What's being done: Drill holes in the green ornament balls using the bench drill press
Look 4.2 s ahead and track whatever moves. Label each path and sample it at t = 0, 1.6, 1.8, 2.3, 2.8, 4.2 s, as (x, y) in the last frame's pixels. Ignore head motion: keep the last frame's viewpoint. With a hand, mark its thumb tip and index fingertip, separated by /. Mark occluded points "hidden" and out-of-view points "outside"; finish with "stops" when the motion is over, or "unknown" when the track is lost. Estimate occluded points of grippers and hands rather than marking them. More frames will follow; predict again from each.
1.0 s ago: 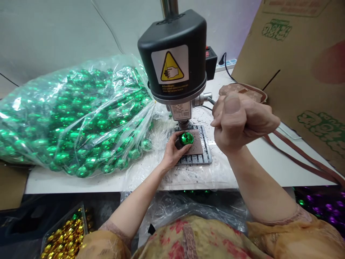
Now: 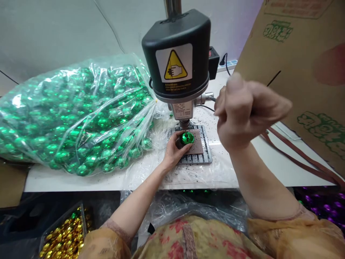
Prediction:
drill press feed lever: (215, 101) (215, 92) (215, 94) (217, 95) (218, 94) (215, 105)
green ornament ball: hidden (169, 118) (167, 131) (180, 136) (188, 138) (188, 138)
left hand: (192, 143)/(185, 132) (170, 117)/(168, 114) (160, 125)/(164, 121) (182, 139)/(177, 131) (191, 143)/(184, 131) (191, 144)/(185, 132)
right hand: (233, 81)/(221, 118) (236, 44)/(221, 97) (238, 44)/(223, 98) (237, 47)/(222, 99) (237, 41)/(224, 98) (218, 118)/(223, 134)

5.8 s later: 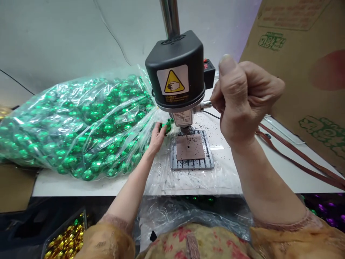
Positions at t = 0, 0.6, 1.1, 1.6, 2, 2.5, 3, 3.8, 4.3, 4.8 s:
drill press feed lever: (210, 104) (212, 105) (214, 104) (213, 96) (211, 109) (211, 110) (212, 112) (211, 109) (207, 106) (210, 105)
green ornament ball: (172, 126) (183, 144) (185, 142) (190, 143) (188, 143) (188, 143) (187, 144) (190, 166) hidden hidden
green ornament ball: (159, 127) (159, 127) (159, 127) (159, 127) (159, 127) (159, 127) (159, 127) (159, 127) (159, 129) (167, 132)
right hand: (221, 57)/(219, 102) (228, 55)/(218, 102) (225, 48)/(214, 95) (212, 14)/(211, 66) (224, 87)/(219, 123) (225, 104)/(224, 133) (218, 116)/(223, 137) (217, 60)/(216, 101) (221, 58)/(216, 101) (225, 59)/(215, 101)

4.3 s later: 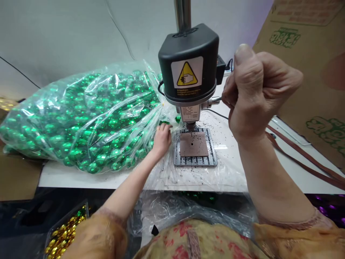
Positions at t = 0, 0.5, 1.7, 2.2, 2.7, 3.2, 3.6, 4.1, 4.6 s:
drill press feed lever: (220, 99) (222, 98) (225, 93) (224, 97) (223, 104) (221, 107) (222, 100) stops
green ornament ball: (164, 124) (172, 129) (193, 138) (193, 140) (194, 139) (193, 140) (192, 140) (216, 202) hidden
left hand: (171, 133)/(175, 131) (174, 131)/(170, 124) (196, 142)/(191, 132) (197, 144)/(191, 133) (198, 144)/(191, 134) (198, 144)/(192, 134) (197, 145)/(187, 137) (199, 172)/(200, 161) (172, 127)/(172, 121)

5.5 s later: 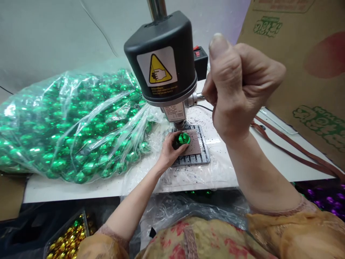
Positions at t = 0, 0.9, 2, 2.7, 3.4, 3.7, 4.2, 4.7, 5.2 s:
green ornament ball: (163, 119) (163, 119) (163, 119) (167, 120) (165, 142) (168, 145) (178, 139) (186, 138) (183, 139)
left hand: (187, 143)/(182, 132) (189, 143)/(183, 132) (188, 145)/(181, 136) (172, 120)/(172, 117) (162, 137)/(165, 131) (169, 141)/(170, 135) (178, 140)/(174, 133) (188, 143)/(181, 133) (189, 143)/(182, 133)

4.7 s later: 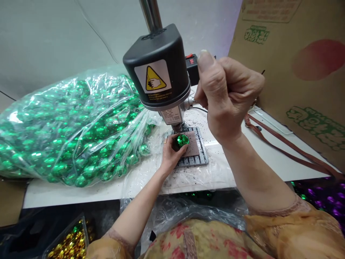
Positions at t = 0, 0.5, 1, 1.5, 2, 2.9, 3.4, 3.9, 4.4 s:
drill press feed lever: (194, 101) (197, 105) (197, 108) (199, 109) (190, 103) (192, 101) stops
green ornament ball: (183, 140) (180, 141) (178, 142) (178, 142) (182, 174) hidden hidden hidden hidden
green ornament ball: hidden hidden hidden hidden hidden hidden (165, 138) (175, 139) (181, 141)
left hand: (187, 145)/(179, 135) (187, 145)/(180, 135) (187, 145)/(181, 135) (187, 145)/(180, 135) (202, 174)/(193, 161) (161, 125)/(160, 118) (163, 139)/(162, 132) (176, 143)/(172, 132) (185, 146)/(179, 134)
right hand: (200, 47)/(200, 99) (204, 95)/(207, 126) (204, 111)/(209, 132) (200, 124)/(211, 140) (193, 43)/(196, 94) (201, 50)/(197, 95) (199, 52)/(201, 101) (199, 50)/(203, 101) (198, 50)/(199, 99)

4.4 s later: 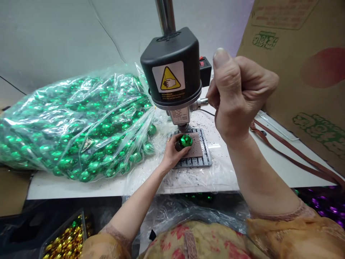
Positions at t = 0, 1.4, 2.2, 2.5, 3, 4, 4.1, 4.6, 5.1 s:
drill press feed lever: (207, 101) (208, 109) (205, 103) (204, 104) (206, 102) stops
green ornament ball: (185, 141) (187, 142) (202, 184) (212, 200) hidden hidden hidden hidden hidden
green ornament ball: (151, 130) (151, 130) (151, 130) (151, 130) (151, 125) (171, 143) (172, 141) (184, 139) (187, 141)
left hand: (189, 146)/(183, 135) (191, 148)/(185, 136) (209, 193)/(201, 172) (185, 162)/(187, 154) (156, 131)/(157, 128) (169, 138)/(171, 133) (174, 140)/(171, 132) (187, 144)/(180, 132) (192, 147)/(186, 135)
right hand: (216, 53)/(212, 99) (215, 115)/(218, 135) (216, 51)/(211, 99) (218, 52)/(209, 99) (223, 57)/(210, 100) (221, 57)/(214, 103) (221, 57)/(215, 103) (221, 59)/(215, 103) (220, 56)/(214, 103)

